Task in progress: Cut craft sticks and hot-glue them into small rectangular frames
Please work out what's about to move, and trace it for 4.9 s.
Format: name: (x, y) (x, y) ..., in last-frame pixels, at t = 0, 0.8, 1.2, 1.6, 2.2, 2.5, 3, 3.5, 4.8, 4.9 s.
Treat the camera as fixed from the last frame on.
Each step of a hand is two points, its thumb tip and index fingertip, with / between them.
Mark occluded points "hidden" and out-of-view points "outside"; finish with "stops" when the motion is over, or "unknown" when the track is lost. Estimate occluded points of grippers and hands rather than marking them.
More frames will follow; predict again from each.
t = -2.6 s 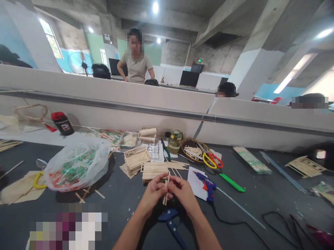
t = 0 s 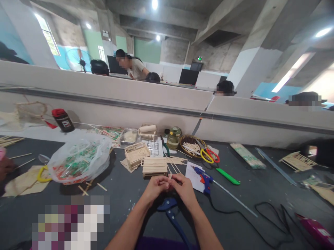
short wooden sticks: (170, 179) (169, 182) (169, 183) (172, 184) (170, 187) (165, 181) (162, 176) (167, 171) (172, 182) (172, 182)
left hand: (172, 187)/(172, 184) (170, 185)/(170, 191) (170, 186)/(171, 191) (173, 188)/(173, 193) (173, 188)/(173, 190) (169, 182)/(166, 184) (165, 174)/(164, 177) (169, 167)/(168, 171) (173, 185)/(174, 185) (173, 185)/(174, 185)
right hand: (171, 179)/(169, 179) (170, 183)/(168, 186) (170, 183)/(169, 186) (170, 179)/(170, 185) (170, 176)/(169, 180) (165, 171)/(165, 176) (161, 168)/(163, 171) (166, 162)/(168, 166) (174, 181)/(171, 182) (174, 181)/(171, 182)

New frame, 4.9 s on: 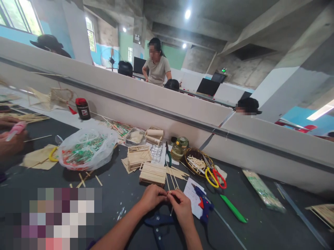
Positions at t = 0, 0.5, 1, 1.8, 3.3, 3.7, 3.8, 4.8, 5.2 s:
blue cutting pliers: (159, 223) (159, 223) (159, 223) (159, 223) (159, 223) (159, 223) (159, 223) (171, 202) (171, 202)
short wooden sticks: (168, 195) (168, 193) (166, 202) (167, 192) (166, 193) (161, 188) (160, 186) hidden hidden
left hand: (168, 199)/(169, 199) (169, 197)/(171, 199) (165, 204)/(168, 211) (169, 197)/(170, 199) (167, 197)/(167, 202) (165, 189)/(165, 193) (163, 187)/(164, 191) (160, 192)/(167, 191) (160, 192)/(167, 191)
right hand: (169, 195)/(166, 195) (169, 193)/(167, 193) (170, 197)/(168, 198) (167, 190)/(165, 193) (168, 196)/(166, 192) outside/(165, 217) outside/(165, 213) (176, 222)/(180, 196) (174, 222)/(178, 196)

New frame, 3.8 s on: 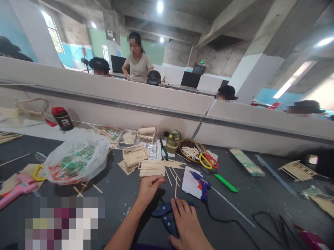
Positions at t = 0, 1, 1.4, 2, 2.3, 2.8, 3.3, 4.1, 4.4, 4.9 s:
blue cutting pliers: (166, 213) (173, 190) (174, 190) (176, 193) (176, 196) (174, 198) (169, 211) stops
short wooden sticks: (161, 179) hidden hidden hidden hidden hidden (158, 178) (165, 187) (165, 191) (164, 192)
left hand: (164, 180)/(165, 183) (162, 184)/(168, 182) (162, 184)/(168, 182) (162, 188)/(167, 190) (160, 190)/(166, 193) (159, 191)/(164, 194) (160, 177)/(162, 180) (170, 188)/(170, 192) (171, 189)/(170, 194) (170, 189)/(170, 191)
right hand: (169, 239)/(170, 202) (180, 206)/(180, 183) (179, 207)/(179, 184) (180, 208)/(178, 190) (179, 210)/(176, 194) (180, 210)/(177, 205) (172, 228)/(172, 204) (170, 171)/(167, 180) (169, 177)/(168, 179) (169, 178)/(168, 183)

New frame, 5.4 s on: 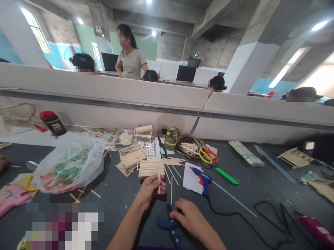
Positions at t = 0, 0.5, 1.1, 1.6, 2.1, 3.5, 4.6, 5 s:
short wooden sticks: (159, 184) (162, 185) (165, 191) (168, 189) (170, 187) hidden (167, 186) (168, 186)
long wooden stick: (172, 190) (173, 187) (167, 185) (169, 184) (172, 186) (179, 188) (168, 186) (167, 189)
left hand: (164, 180)/(164, 179) (167, 183)/(167, 183) (169, 185)/(171, 184) (171, 187)/(173, 187) (173, 193)/(175, 193) (163, 194)/(165, 197) (169, 191)/(172, 190) (169, 190)/(173, 189)
right hand: (173, 213)/(175, 214) (177, 194)/(175, 196) (169, 187)/(168, 194) (170, 184)/(168, 182) (170, 185)/(169, 187) (177, 186)/(175, 189) (169, 185)/(168, 188) (169, 186)/(169, 188)

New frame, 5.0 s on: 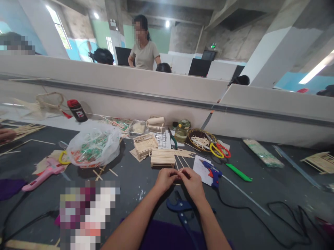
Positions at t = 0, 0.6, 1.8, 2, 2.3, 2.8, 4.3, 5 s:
blue cutting pliers: (181, 208) (181, 208) (181, 208) (181, 208) (181, 208) (181, 208) (181, 208) (188, 200)
short wooden sticks: (177, 173) (179, 173) (181, 176) (180, 175) (181, 176) (182, 181) (179, 184) (172, 179)
long wooden stick: (180, 172) (180, 172) (184, 174) (181, 174) (184, 173) (187, 175) (185, 177) (176, 170)
left hand: (178, 177)/(182, 176) (179, 178)/(181, 176) (183, 180)/(185, 177) (182, 181)/(185, 171) (185, 180)/(184, 178) (186, 183)/(185, 185) (185, 185)/(184, 188) (178, 176)/(178, 179)
right hand: (179, 172)/(178, 174) (179, 173)/(179, 174) (182, 175)/(181, 178) (181, 176)/(180, 179) (182, 175)/(182, 178) (184, 177)/(183, 180) (185, 179)/(183, 182) unknown

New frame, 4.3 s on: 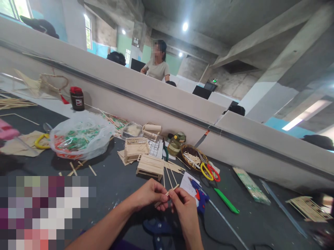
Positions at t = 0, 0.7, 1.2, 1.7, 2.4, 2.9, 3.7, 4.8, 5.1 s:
blue cutting pliers: (159, 230) (170, 219) (177, 212) (178, 215) (175, 217) (177, 220) (176, 219) (170, 201) (165, 214)
short wooden sticks: (164, 197) (158, 189) (157, 200) (157, 209) (157, 213) (159, 214) hidden (158, 194) (158, 174)
long wooden stick: (172, 190) (164, 180) (165, 191) (170, 202) (173, 207) (176, 210) (177, 211) (163, 190) (161, 172)
left hand: (171, 199)/(169, 203) (165, 187)/(164, 191) (163, 200)/(163, 203) (165, 212)/(163, 215) (166, 217)/(164, 218) (169, 218)/(166, 222) (170, 219)/(166, 222) (167, 194)/(162, 199) (163, 177)/(161, 181)

